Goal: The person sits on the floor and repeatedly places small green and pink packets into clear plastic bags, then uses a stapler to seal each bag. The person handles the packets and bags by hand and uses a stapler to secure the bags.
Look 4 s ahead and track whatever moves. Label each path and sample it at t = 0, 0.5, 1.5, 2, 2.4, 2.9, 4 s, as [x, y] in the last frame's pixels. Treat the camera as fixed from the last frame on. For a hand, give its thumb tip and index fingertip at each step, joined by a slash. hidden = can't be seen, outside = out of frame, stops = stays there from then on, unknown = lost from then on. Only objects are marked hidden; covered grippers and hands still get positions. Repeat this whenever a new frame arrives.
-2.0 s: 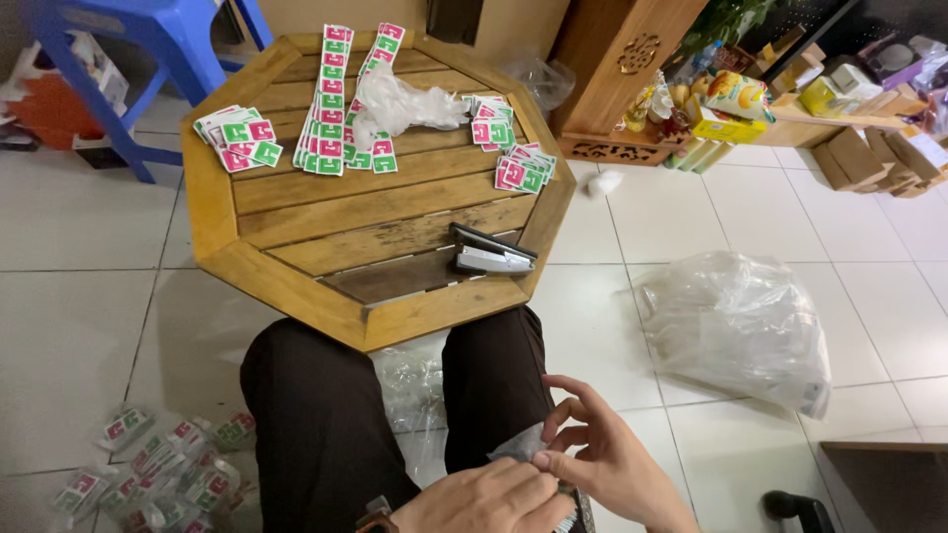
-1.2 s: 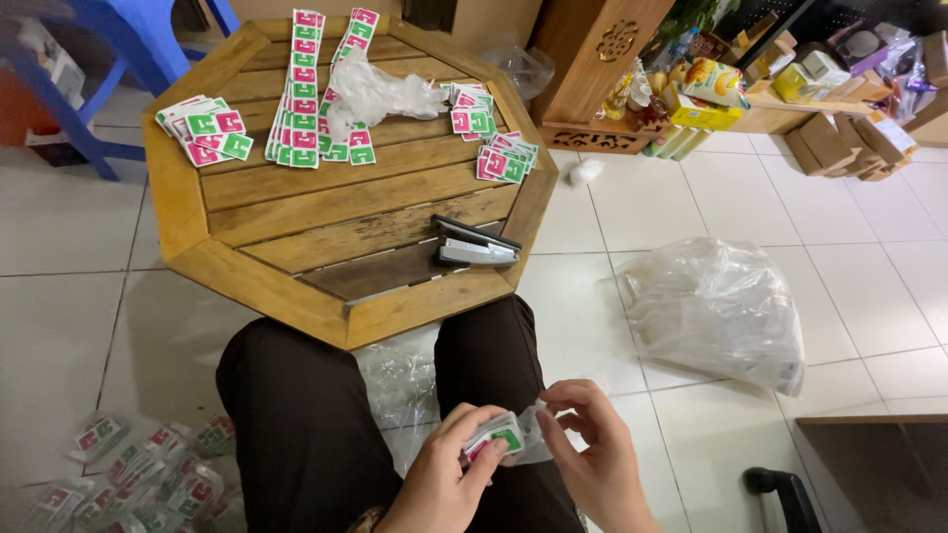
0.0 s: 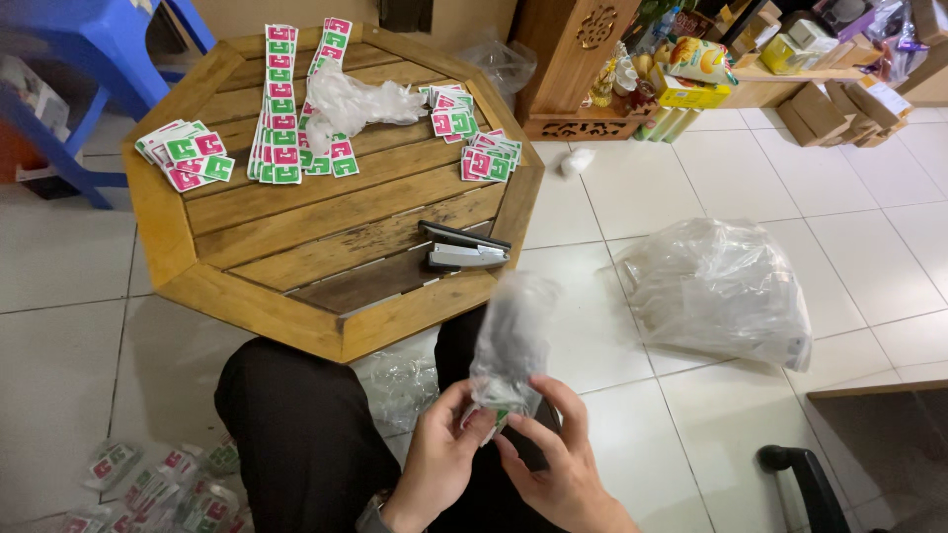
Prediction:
small clear plastic bag: [512, 343] [483, 338] [516, 413] [503, 402] [500, 402] [495, 392] [494, 410]
stack of green and pink packets: [493, 416] [483, 417] [494, 422] [498, 392] [500, 405] [494, 414] [523, 446]
left hand: [495, 408]/[501, 388] [482, 410]/[488, 395] [500, 420]/[477, 410] [493, 402]/[499, 379] [482, 398]/[486, 386] [489, 399]/[472, 395] [475, 384]/[480, 353]
right hand: [508, 436]/[521, 413] [513, 404]/[515, 389] [514, 429]/[513, 357] [522, 368]/[497, 365] [527, 363]/[501, 364] [528, 346]/[495, 348] [506, 423]/[494, 428]

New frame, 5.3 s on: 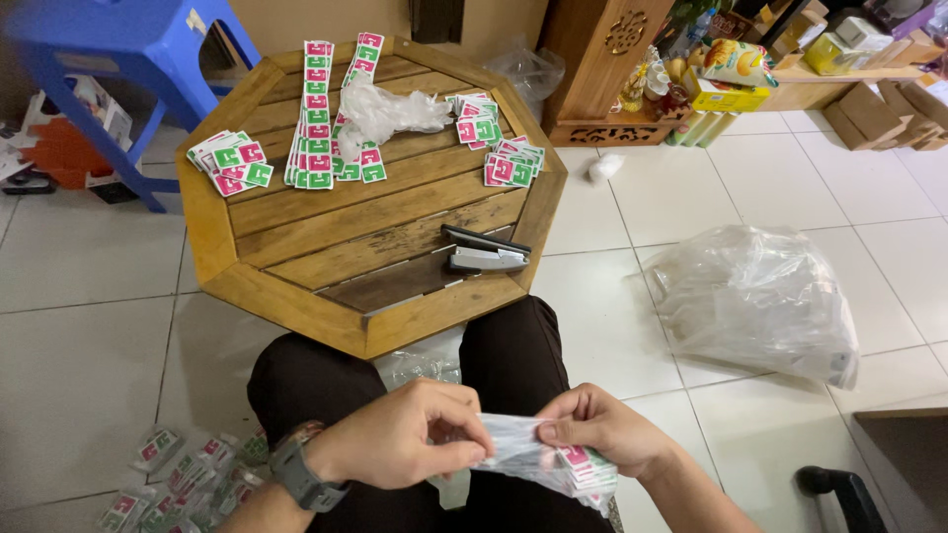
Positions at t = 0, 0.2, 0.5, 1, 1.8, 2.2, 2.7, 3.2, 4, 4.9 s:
black and silver stapler: [486, 252] [486, 252] [486, 252] [486, 252] [486, 252] [486, 252] [486, 252] [486, 252] [447, 437] [438, 448]
small clear plastic bag: [536, 452] [530, 439] [545, 454] [520, 465] [515, 461] [513, 486] [496, 457] [431, 438] [400, 476] [395, 496]
stack of green and pink packets: [585, 469] [590, 464] [569, 469] [520, 477] [520, 466] [514, 488] [499, 463] [429, 443] [397, 484] [393, 501]
left hand: [472, 450]/[485, 457] [447, 444]/[460, 407] [500, 438]/[500, 427] [504, 443]/[527, 414] [501, 443]/[501, 427] [495, 452]/[507, 443] [491, 424]/[492, 413] [431, 402]/[435, 397] [420, 439]/[419, 429] [431, 490]/[424, 477]
right hand: [545, 429]/[534, 435] [549, 418]/[538, 425] [534, 426]/[522, 432] [529, 434]/[518, 419] [527, 433]/[538, 421] [526, 447]/[535, 431] [519, 436]/[535, 429] [509, 290]/[523, 230] [473, 427]/[453, 428] [471, 450]/[452, 437]

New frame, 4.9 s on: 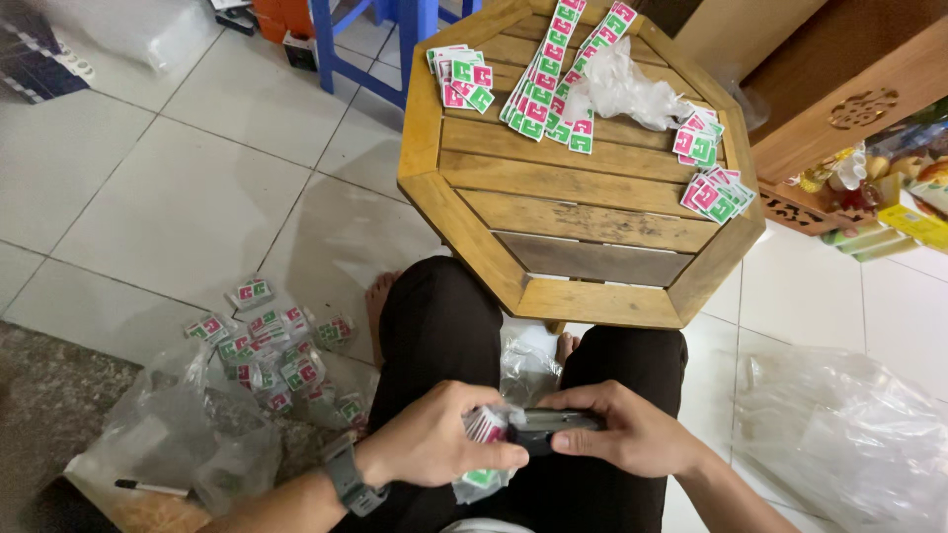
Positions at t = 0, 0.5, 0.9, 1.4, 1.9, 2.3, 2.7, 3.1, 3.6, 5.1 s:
black and silver stapler: [545, 428] [619, 284] [630, 257] [639, 257] stops
small clear plastic bag: [484, 449] [283, 381] hidden hidden hidden hidden hidden hidden hidden hidden
stack of green and pink packets: [481, 452] [279, 385] hidden hidden hidden hidden hidden hidden hidden hidden
small clear plastic bag: hidden hidden hidden [576, 123] [560, 247] [525, 234] [556, 281] [528, 309] [543, 349] [489, 411]
small clear plastic bag: hidden hidden hidden hidden hidden [632, 189] [574, 195] stops
small clear plastic bag: [633, 92] [633, 92] [633, 92] [642, 109] [633, 125] stops
left hand: [529, 463]/[511, 445] [312, 371]/[305, 353] [447, 233]/[448, 190] [559, 141]/[547, 114] [537, 250]/[535, 240] [481, 228]/[472, 197] [486, 257]/[490, 220] [492, 250]/[493, 247] [539, 313]/[536, 266] [457, 99]/[455, 45]
right hand: [554, 442]/[533, 420] [602, 315]/[625, 267] [613, 297]/[647, 238] [632, 335]/[649, 299] [563, 281]/[576, 244] [655, 196]/[671, 169] [608, 272]/[597, 266] [573, 325]/[571, 309] [596, 331]/[599, 311] [507, 419]/[501, 411]

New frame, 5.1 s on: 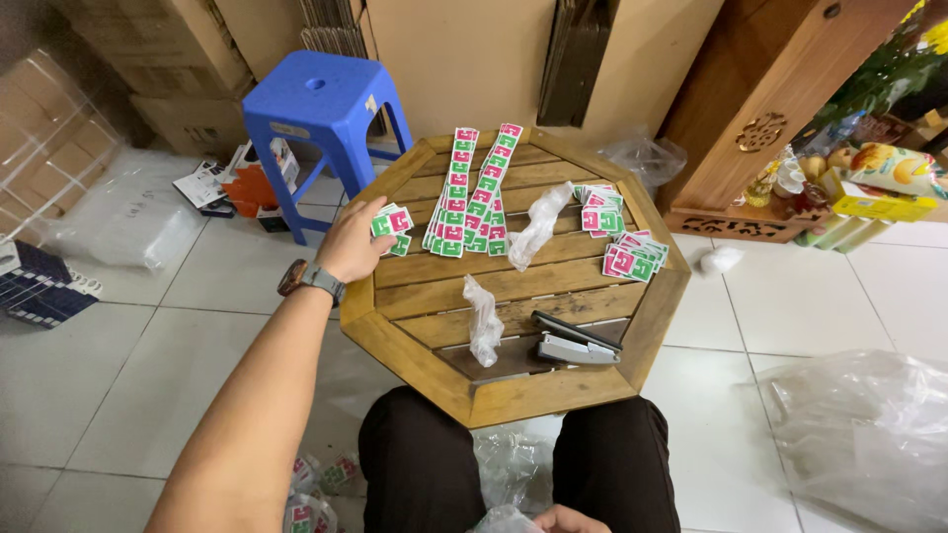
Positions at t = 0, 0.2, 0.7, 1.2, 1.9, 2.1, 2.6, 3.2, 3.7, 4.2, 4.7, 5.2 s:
stack of green and pink packets: [390, 225] [394, 231] [542, 378] [550, 389] [534, 444] [545, 484] [558, 519] outside [588, 519] outside [613, 526] outside
small clear plastic bag: [507, 521] [495, 519] [508, 466] [510, 478] [577, 483] [595, 500] outside outside outside outside outside outside
left hand: [397, 236]/[385, 195] [399, 237]/[396, 202] [525, 399]/[544, 353] [524, 412]/[545, 361] [540, 459]/[562, 414] [551, 488]/[580, 451] [560, 529]/[595, 519] outside outside/[608, 502] outside/[604, 523] outside/[634, 509] outside
right hand: [526, 526]/[520, 517] [527, 524]/[518, 516] [514, 475]/[521, 461] [521, 464]/[529, 449] [586, 489]/[593, 473] [600, 507]/[602, 483] [604, 524]/[599, 507] outside/[625, 530] outside outside outside/[635, 508] [665, 506]/[637, 473]

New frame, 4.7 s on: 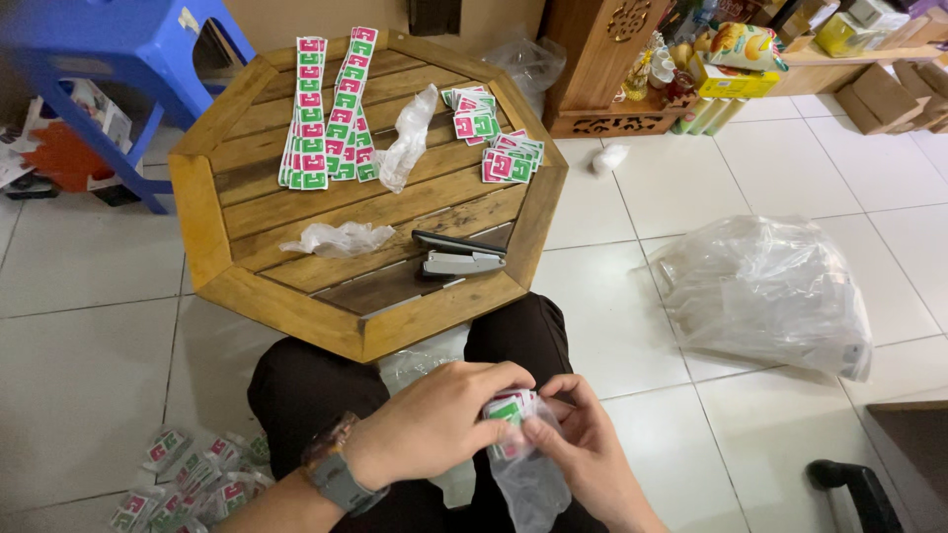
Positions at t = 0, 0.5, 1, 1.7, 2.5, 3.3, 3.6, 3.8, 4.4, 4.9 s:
stack of green and pink packets: [510, 413] [533, 445] [541, 471] [535, 445] [560, 478] [576, 500] [599, 508] [597, 518] [583, 520] [531, 486]
small clear plastic bag: [529, 474] [544, 448] [551, 452] [537, 418] [540, 444] [534, 453] [550, 472] [552, 487] [568, 495] [527, 474]
left hand: [518, 432]/[529, 394] [546, 432]/[534, 414] [535, 446]/[534, 411] [523, 421]/[518, 408] [533, 412]/[533, 400] [509, 425]/[514, 379] [493, 435]/[520, 453] [494, 457]/[510, 476] [520, 477]/[516, 460] [523, 456]/[533, 440]
right hand: [532, 422]/[539, 394] [563, 386]/[538, 364] [552, 379]/[539, 341] [554, 402]/[536, 365] [540, 458]/[539, 443] [544, 465]/[537, 461] [562, 464]/[551, 470] [566, 457]/[552, 468] [551, 483]/[542, 479] [533, 445]/[516, 440]

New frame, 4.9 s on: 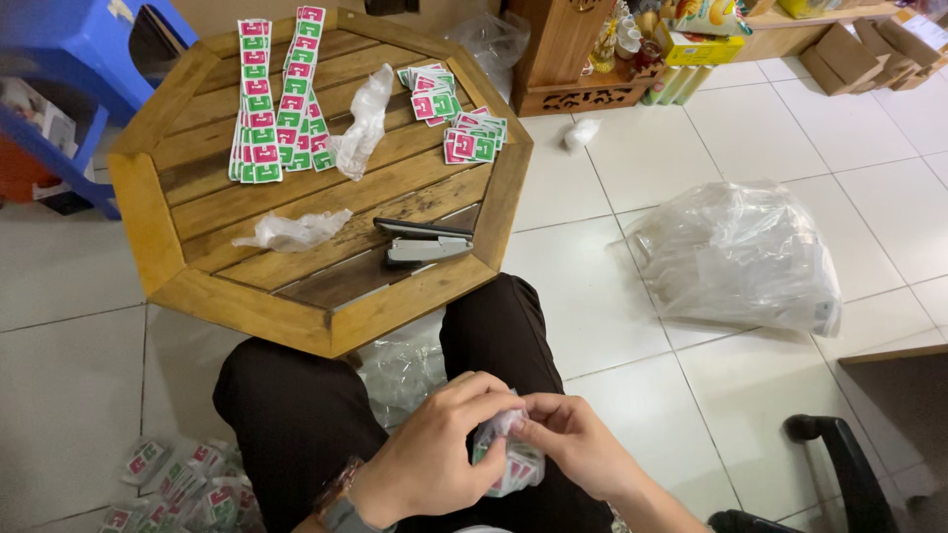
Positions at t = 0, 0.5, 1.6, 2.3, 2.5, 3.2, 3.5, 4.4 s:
black and silver stapler: [427, 241] [427, 241] [427, 241] [442, 363] [451, 401] [421, 425] [416, 328] [435, 233]
stack of green and pink packets: [514, 463] [504, 464] [447, 423] [367, 439] [374, 449] [378, 475] [253, 481] hidden
small clear plastic bag: [510, 452] [508, 456] [457, 422] [373, 437] [380, 448] [384, 478] [259, 480] hidden
small clear plastic bag: [295, 230] [295, 230] [295, 230] [295, 230] [295, 230] [295, 230] [295, 230] [315, 295]
left hand: [502, 435]/[511, 418] [501, 429]/[507, 420] [456, 404]/[461, 393] [377, 413]/[368, 404] [392, 425]/[380, 411] [406, 468]/[401, 442] [267, 471]/[259, 431] [273, 331]/[284, 293]
right hand: [515, 424]/[499, 420] [519, 426]/[508, 417] [480, 417]/[487, 370] [453, 345]/[428, 337] [450, 398]/[427, 387] [425, 453]/[402, 428] [429, 359]/[410, 305] [381, 330]/[371, 309]

